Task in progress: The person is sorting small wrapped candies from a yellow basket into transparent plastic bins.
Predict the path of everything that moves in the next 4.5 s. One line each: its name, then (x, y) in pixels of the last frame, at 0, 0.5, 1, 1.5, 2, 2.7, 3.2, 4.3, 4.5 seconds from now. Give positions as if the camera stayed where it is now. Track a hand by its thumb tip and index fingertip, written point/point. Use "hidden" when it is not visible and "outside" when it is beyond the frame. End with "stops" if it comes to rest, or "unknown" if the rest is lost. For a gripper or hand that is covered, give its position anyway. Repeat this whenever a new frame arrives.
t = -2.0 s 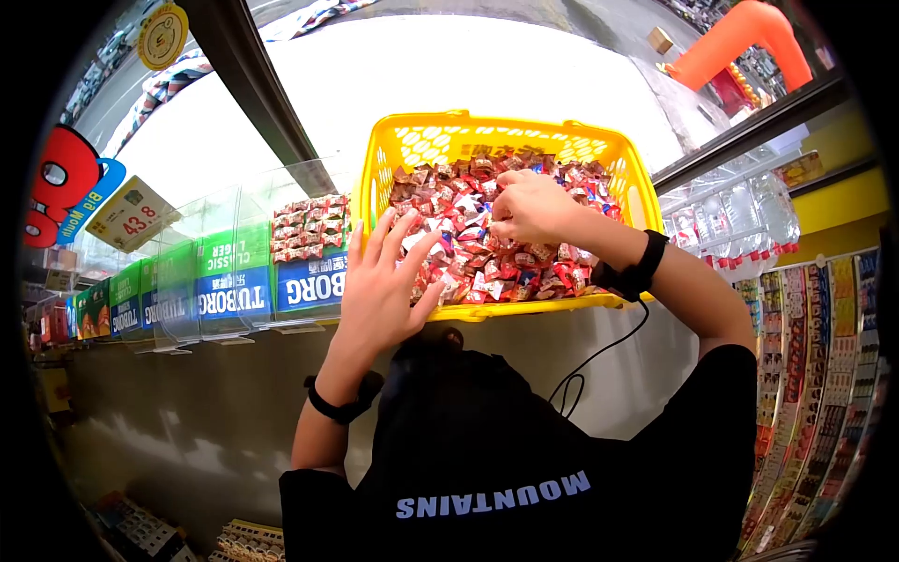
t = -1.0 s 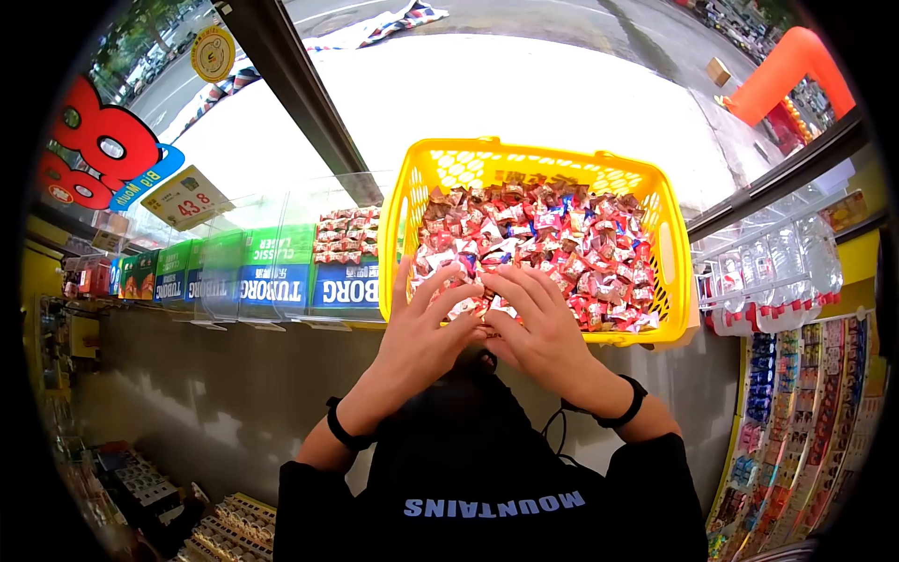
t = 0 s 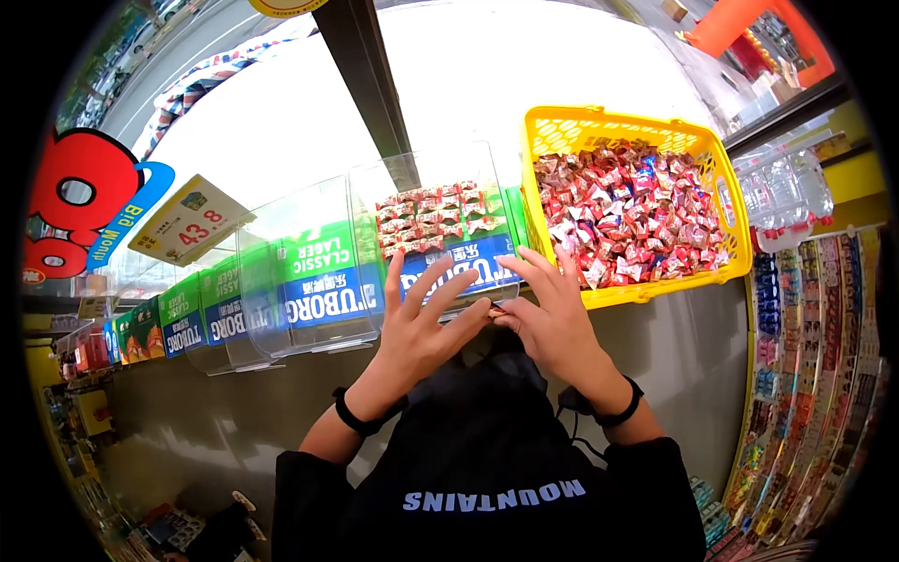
small red-brown wrapped candy: (494, 311) (447, 241) hidden hidden hidden hidden hidden hidden hidden
left hand: (481, 318)/(482, 305) (453, 244)/(450, 235) (449, 245)/(446, 239) (445, 243)/(445, 235) (490, 237)/(482, 225) (546, 274)/(557, 242) stops
right hand: (499, 320)/(509, 308) (560, 266)/(570, 241) (569, 258)/(578, 241) (568, 257)/(577, 240) (571, 262)/(575, 242) (595, 200)/(585, 180) (575, 166)/(571, 155) (578, 173)/(579, 166) (564, 172)/(562, 161)

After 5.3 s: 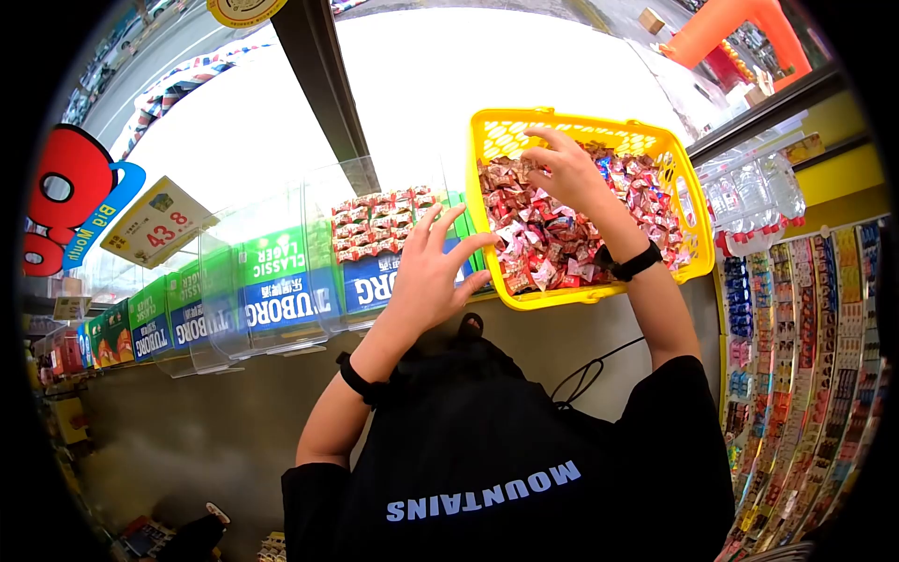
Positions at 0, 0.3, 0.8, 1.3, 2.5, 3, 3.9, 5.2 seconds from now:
small red-brown wrapped candy: (531, 167) (543, 155) (540, 155) (464, 257) (426, 317) (426, 317) (434, 245) hidden
left hand: (484, 274)/(489, 240) (484, 275)/(488, 240) (484, 277)/(488, 242) (482, 276)/(467, 256) (418, 325)/(418, 310) (418, 326)/(415, 311) (428, 246)/(427, 235) (478, 257)/(477, 218)
right hand: (531, 171)/(527, 157) (542, 159)/(544, 144) (539, 165)/(539, 150) (485, 264)/(484, 252) (431, 324)/(429, 310) (436, 323)/(441, 316) (531, 341)/(527, 327) (548, 196)/(546, 186)

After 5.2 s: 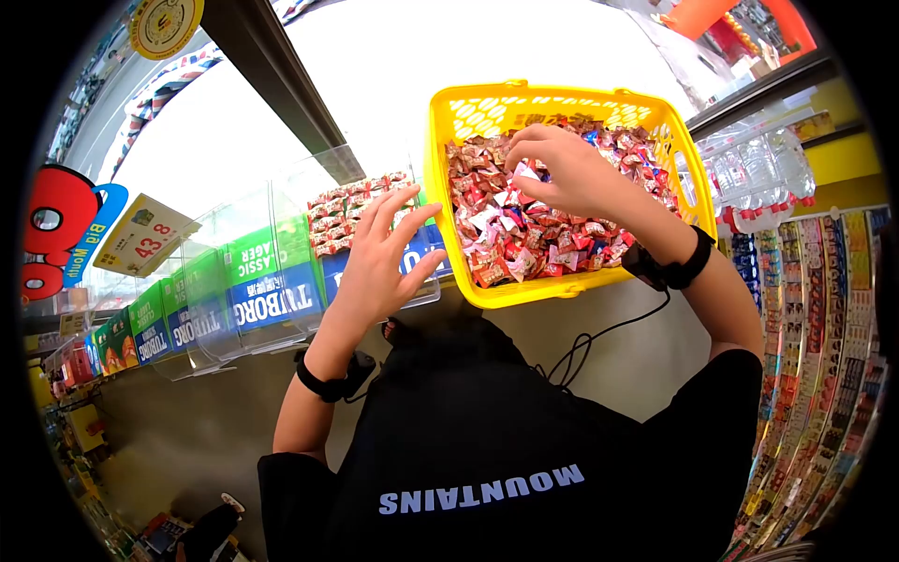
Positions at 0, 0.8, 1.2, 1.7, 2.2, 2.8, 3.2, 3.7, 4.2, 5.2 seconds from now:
small red-brown wrapped candy: hidden (470, 220) (369, 344) (368, 343) (367, 316) (313, 300) (321, 254) (321, 254) hidden hidden
left hand: (438, 253)/(434, 211) (360, 301)/(353, 275) (367, 355)/(361, 336) (365, 357)/(362, 333) (358, 326)/(356, 307) (308, 309)/(306, 285) (283, 302)/(282, 265) (283, 311)/(285, 276) (284, 303)/(284, 269) (328, 267)/(325, 252)
right hand: (516, 181)/(516, 169) (499, 216)/(490, 209) (386, 343)/(377, 335) (388, 342)/(379, 326) (379, 326)/(371, 301) (319, 307)/(315, 289) (333, 273)/(335, 265) (326, 264)/(327, 253) (302, 283)/(295, 268) (500, 196)/(504, 178)

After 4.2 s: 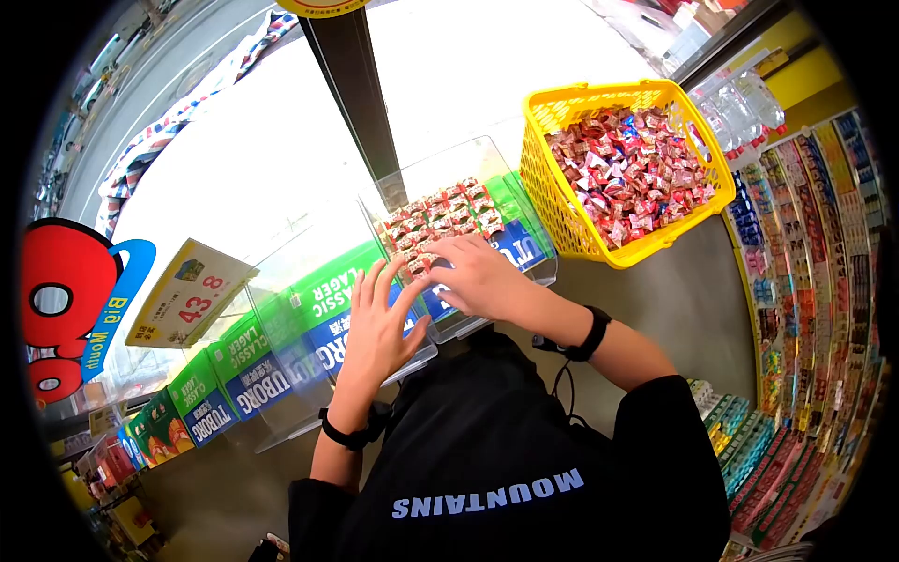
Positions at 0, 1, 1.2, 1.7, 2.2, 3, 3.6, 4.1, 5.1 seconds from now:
small red-brown wrapped candy: hidden (579, 168) (567, 169) (593, 185) (470, 308) (454, 306) (444, 278) (438, 273) hidden
left hand: (423, 318)/(423, 281) (451, 274)/(448, 259) (452, 275)/(449, 260) (464, 288)/(463, 268) (484, 332)/(471, 307) (450, 317)/(442, 310) (428, 302)/(423, 285) (430, 302)/(423, 268) (443, 315)/(434, 274)
right hand: (441, 293)/(433, 278) (584, 182)/(581, 166) (571, 181)/(567, 171) (597, 191)/(600, 181) (482, 324)/(482, 317) (477, 321)/(472, 304) (454, 281)/(450, 270) (441, 269)/(440, 260) (569, 314)/(571, 300)

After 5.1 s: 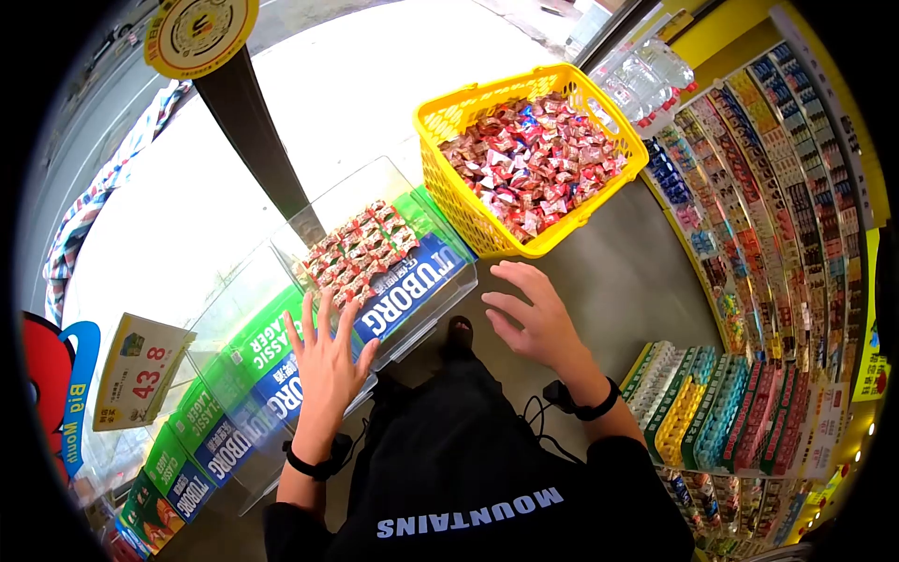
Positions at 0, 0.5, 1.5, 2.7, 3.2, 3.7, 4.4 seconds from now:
small red-brown wrapped candy: hidden hidden (572, 154) (577, 251) (537, 282) (412, 335) (370, 302)
left hand: (372, 342)/(353, 303) (546, 253)/(541, 219) (559, 221)/(545, 199) (559, 261)/(565, 247) (517, 286)/(527, 273) (410, 341)/(398, 341) (371, 313)/(363, 304)
right hand: (492, 314)/(490, 300) (597, 291)/(600, 276) (585, 161)/(568, 156) (592, 254)/(595, 236) (549, 286)/(550, 267) (425, 338)/(425, 325) (388, 309)/(383, 296)

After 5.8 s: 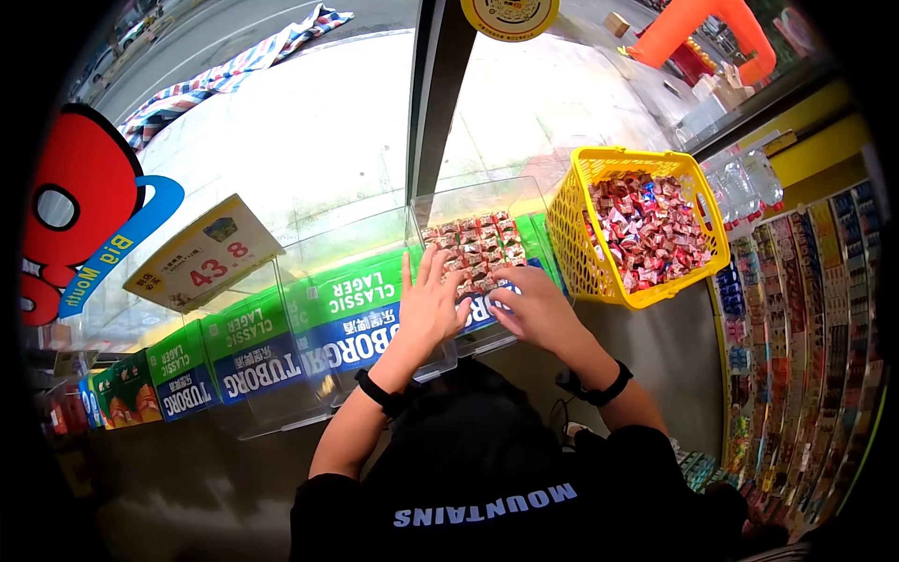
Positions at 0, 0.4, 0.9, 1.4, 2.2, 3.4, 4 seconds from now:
small red-brown wrapped candy: hidden hidden hidden (650, 262) (653, 282) (523, 312) (500, 290)
left hand: (469, 301)/(459, 274) (532, 311)/(533, 281) (651, 279)/(648, 249) (644, 279)/(642, 252) (636, 287)/(646, 272) (516, 318)/(512, 311) (491, 305)/(488, 297)
right hand: (493, 311)/(495, 298) (602, 314)/(607, 302) (669, 279)/(669, 257) (651, 270)/(650, 244) (669, 304)/(670, 279) (544, 318)/(546, 303) (523, 305)/(520, 295)

